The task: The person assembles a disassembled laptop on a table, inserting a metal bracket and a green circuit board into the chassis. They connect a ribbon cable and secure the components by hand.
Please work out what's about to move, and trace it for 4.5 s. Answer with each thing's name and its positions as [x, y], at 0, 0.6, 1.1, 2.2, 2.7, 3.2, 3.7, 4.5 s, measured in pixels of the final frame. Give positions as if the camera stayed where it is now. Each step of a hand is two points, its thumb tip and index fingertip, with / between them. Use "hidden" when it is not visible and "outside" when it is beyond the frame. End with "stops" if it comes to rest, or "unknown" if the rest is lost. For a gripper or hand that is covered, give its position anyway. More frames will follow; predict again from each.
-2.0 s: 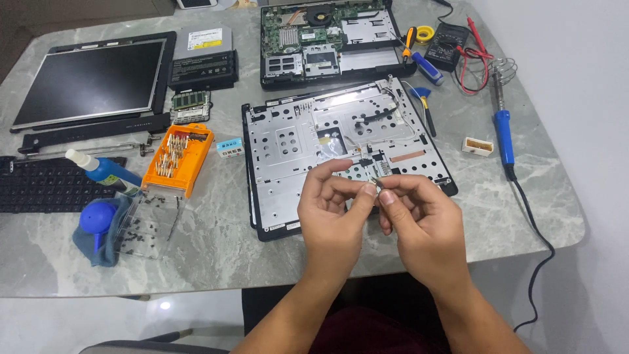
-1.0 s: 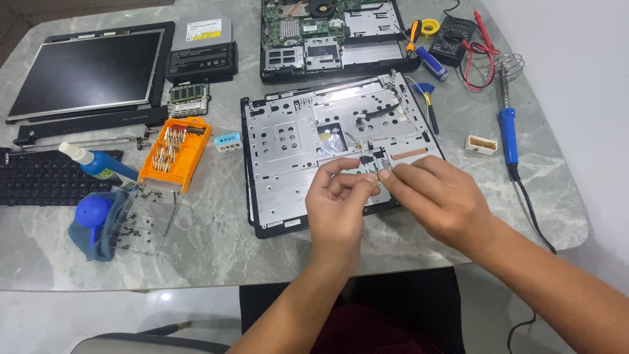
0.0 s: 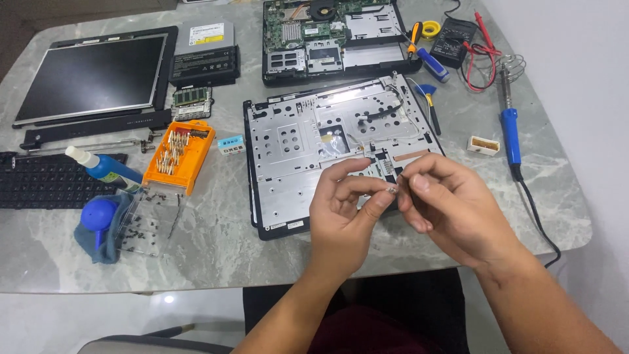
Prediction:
small white ribbon cable: [391, 190] [392, 192] [392, 202] [385, 200] [387, 203] [393, 206] [387, 203] [387, 199]
left hand: [389, 194]/[363, 162] [389, 197]/[362, 159] [396, 209]/[370, 161] [383, 204]/[366, 167] [386, 206]/[367, 167] [390, 210]/[375, 177] [383, 206]/[382, 209] [382, 201]/[383, 205]
right hand: [414, 178]/[400, 175] [402, 185]/[396, 186] [397, 200]/[396, 198] [405, 184]/[390, 196] [391, 197]/[388, 205] [399, 195]/[396, 206] [395, 196]/[388, 211] [396, 189]/[385, 206]

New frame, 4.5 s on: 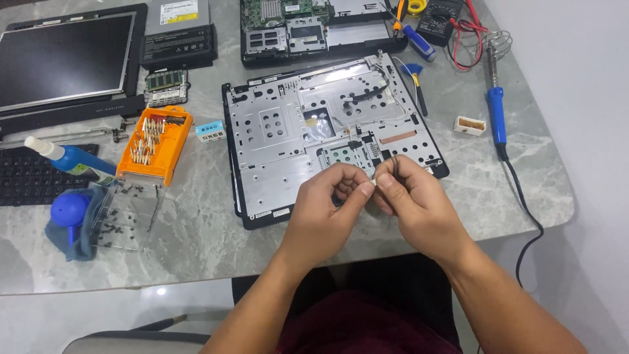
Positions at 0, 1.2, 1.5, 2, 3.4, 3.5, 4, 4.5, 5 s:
small white ribbon cable: [374, 183] [388, 198] [388, 199] [389, 199] [457, 156] [458, 156] [355, 156] [359, 167] [350, 167]
curved metal tweezers: [395, 167] hidden hidden hidden hidden hidden [473, 172] stops
left hand: [369, 185]/[370, 189] [373, 196]/[384, 195] [374, 195]/[386, 196] [377, 192]/[386, 194] [341, 165]/[352, 148] [342, 162]/[352, 142] [348, 160]/[355, 135] [335, 158]/[334, 133] [341, 178]/[343, 157]
right hand: [382, 172]/[372, 190] [386, 193]/[390, 177] [382, 198]/[384, 187] [379, 196]/[385, 191] [461, 159]/[469, 157] [455, 162]/[464, 165] [360, 157]/[362, 156] [362, 171]/[364, 164] [353, 182]/[355, 170]

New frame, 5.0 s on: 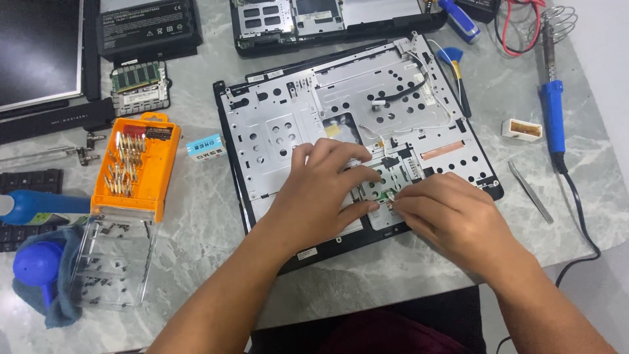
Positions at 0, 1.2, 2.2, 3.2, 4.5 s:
small white ribbon cable: [390, 198] hidden [389, 183] [274, 93] hidden
left hand: [378, 209]/[378, 181] [383, 226]/[384, 167] [384, 190]/[378, 193] [352, 163]/[341, 153] [328, 175]/[331, 163]
right hand: [394, 215]/[398, 203] [395, 206]/[392, 205] [402, 183]/[418, 169] [291, 95]/[294, 82] [157, 144]/[152, 138]

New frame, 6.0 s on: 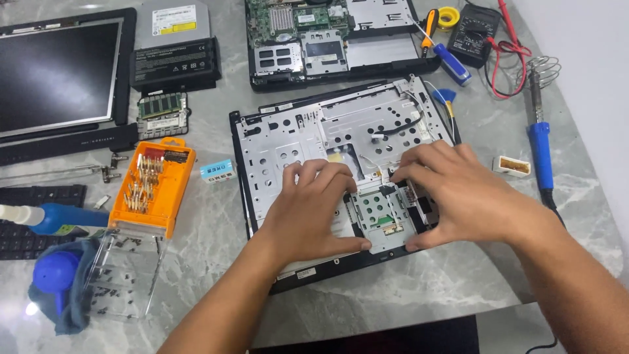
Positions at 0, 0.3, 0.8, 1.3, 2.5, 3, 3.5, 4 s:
silver laptop top case with black rim: [356, 177] [354, 179] [345, 171] [340, 165] stops
left hand: [370, 249]/[349, 194] [361, 258]/[352, 187] [341, 277]/[360, 185] [339, 266]/[348, 172] [358, 253]/[348, 177] [361, 252]/[346, 179] [358, 248]/[345, 178] [359, 243]/[347, 183]
right hand: [408, 252]/[394, 181] [400, 251]/[390, 180] [387, 253]/[385, 177] [386, 244]/[380, 169] [390, 239]/[375, 173] [386, 241]/[376, 172] [383, 240]/[373, 174] [383, 237]/[379, 190]

